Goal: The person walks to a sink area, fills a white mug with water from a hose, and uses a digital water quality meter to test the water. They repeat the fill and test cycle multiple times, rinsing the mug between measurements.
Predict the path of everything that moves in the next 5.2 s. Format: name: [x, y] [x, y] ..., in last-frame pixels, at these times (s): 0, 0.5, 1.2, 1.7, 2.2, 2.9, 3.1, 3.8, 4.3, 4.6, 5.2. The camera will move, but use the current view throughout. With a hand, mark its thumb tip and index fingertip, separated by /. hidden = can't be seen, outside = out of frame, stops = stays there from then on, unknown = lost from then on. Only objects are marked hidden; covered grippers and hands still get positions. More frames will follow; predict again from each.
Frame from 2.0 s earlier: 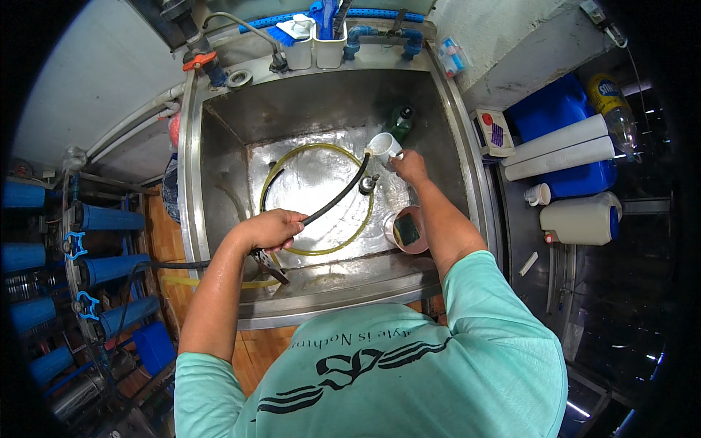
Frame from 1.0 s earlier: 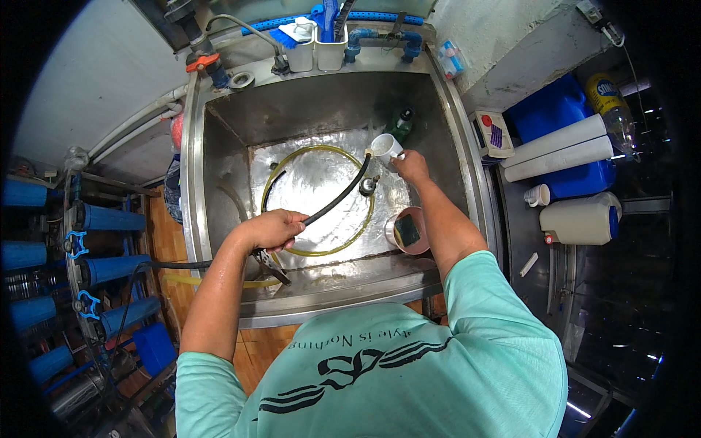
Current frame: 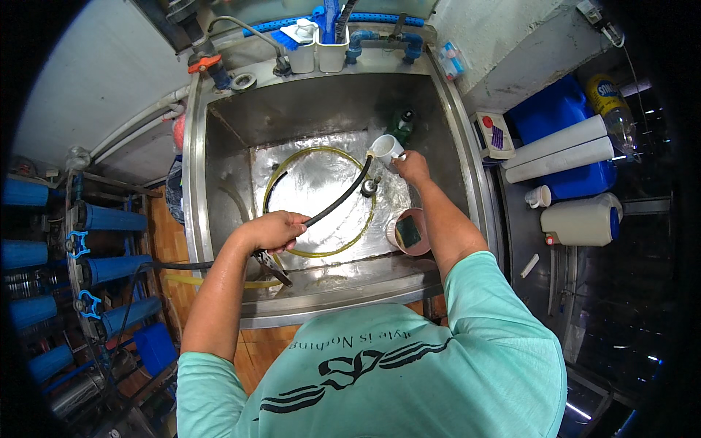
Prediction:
white ceramic mug: [387, 151] [391, 153] [423, 149] [467, 155] [399, 131] [374, 136] [421, 150] [545, 231] [559, 242] [565, 243] [572, 243]
white digital water quality meter: hidden hidden [452, 202] [488, 225] [621, 197] [518, 214] [547, 219] [613, 234] [610, 240] [601, 239] [601, 239]
black rubber hose: [312, 221] [316, 224] [346, 244] [351, 246] [351, 246] [351, 246] [351, 246] hidden hidden hidden hidden
left hand: [304, 228]/[311, 223] [307, 233]/[314, 227] [371, 219]/[360, 185] [456, 190]/[460, 134] [401, 174]/[395, 116] [379, 177]/[373, 129] [419, 190]/[422, 143] [527, 259]/[546, 212] [542, 267]/[560, 222] [546, 270]/[565, 223] [553, 268]/[572, 224]
right hand: [393, 162]/[400, 158] [398, 164]/[406, 161] [436, 171]/[435, 172] [482, 189]/[475, 190] [670, 202]/[655, 174] [549, 186]/[537, 183] [582, 200]/[570, 193] [645, 241]/[638, 221] [639, 246]/[633, 225] [631, 241]/[626, 222] [627, 243]/[624, 226]

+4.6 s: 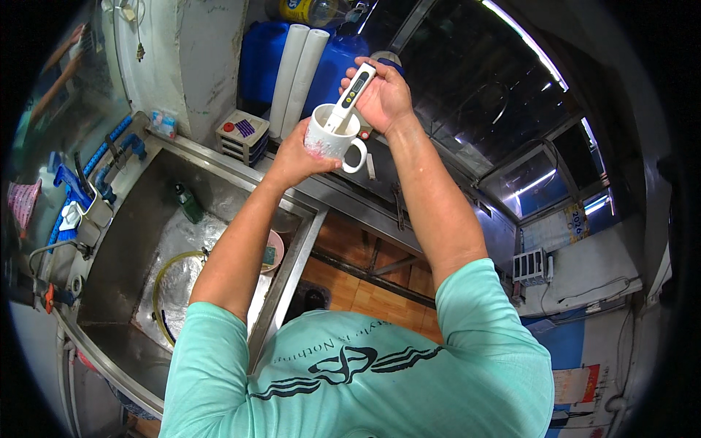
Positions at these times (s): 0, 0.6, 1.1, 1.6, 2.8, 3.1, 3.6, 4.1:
white ceramic mug: [332, 134] [338, 126] [343, 123] [344, 123] [346, 134] [345, 137] [347, 140] [355, 140]
white digital water quality meter: [352, 95] [358, 94] [362, 93] [366, 91] [374, 104] [380, 102] [379, 107] [378, 112]
left hand: [339, 165]/[320, 123] [344, 157]/[326, 116] [348, 155]/[332, 116] [351, 154]/[335, 118] [348, 164]/[333, 122] [348, 169]/[331, 126] [350, 172]/[333, 129] [356, 171]/[341, 127]
right hand: [377, 63]/[357, 61] [379, 68]/[363, 64] [384, 68]/[368, 63] [386, 69]/[372, 64] [407, 80]/[395, 69] [419, 82]/[406, 72] [415, 86]/[405, 76] [406, 93]/[393, 84]

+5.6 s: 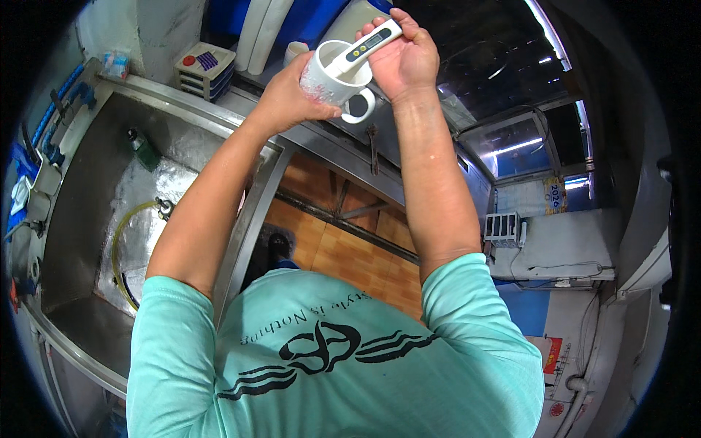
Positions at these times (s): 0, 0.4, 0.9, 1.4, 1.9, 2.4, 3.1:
white digital water quality meter: [365, 47] [365, 55] [376, 56] [376, 56] [377, 57] [375, 57] [364, 62]
left hand: [339, 115]/[322, 58] [337, 117]/[323, 67] [340, 118]/[326, 70] [339, 120]/[326, 66] [339, 119]/[325, 66] [337, 118]/[323, 65] [334, 128]/[316, 73]
right hand: [407, 24]/[395, 11] [398, 32]/[385, 20] [404, 39]/[391, 29] [405, 40]/[391, 30] [406, 41]/[392, 29] [405, 41]/[391, 28] [396, 41]/[383, 31]

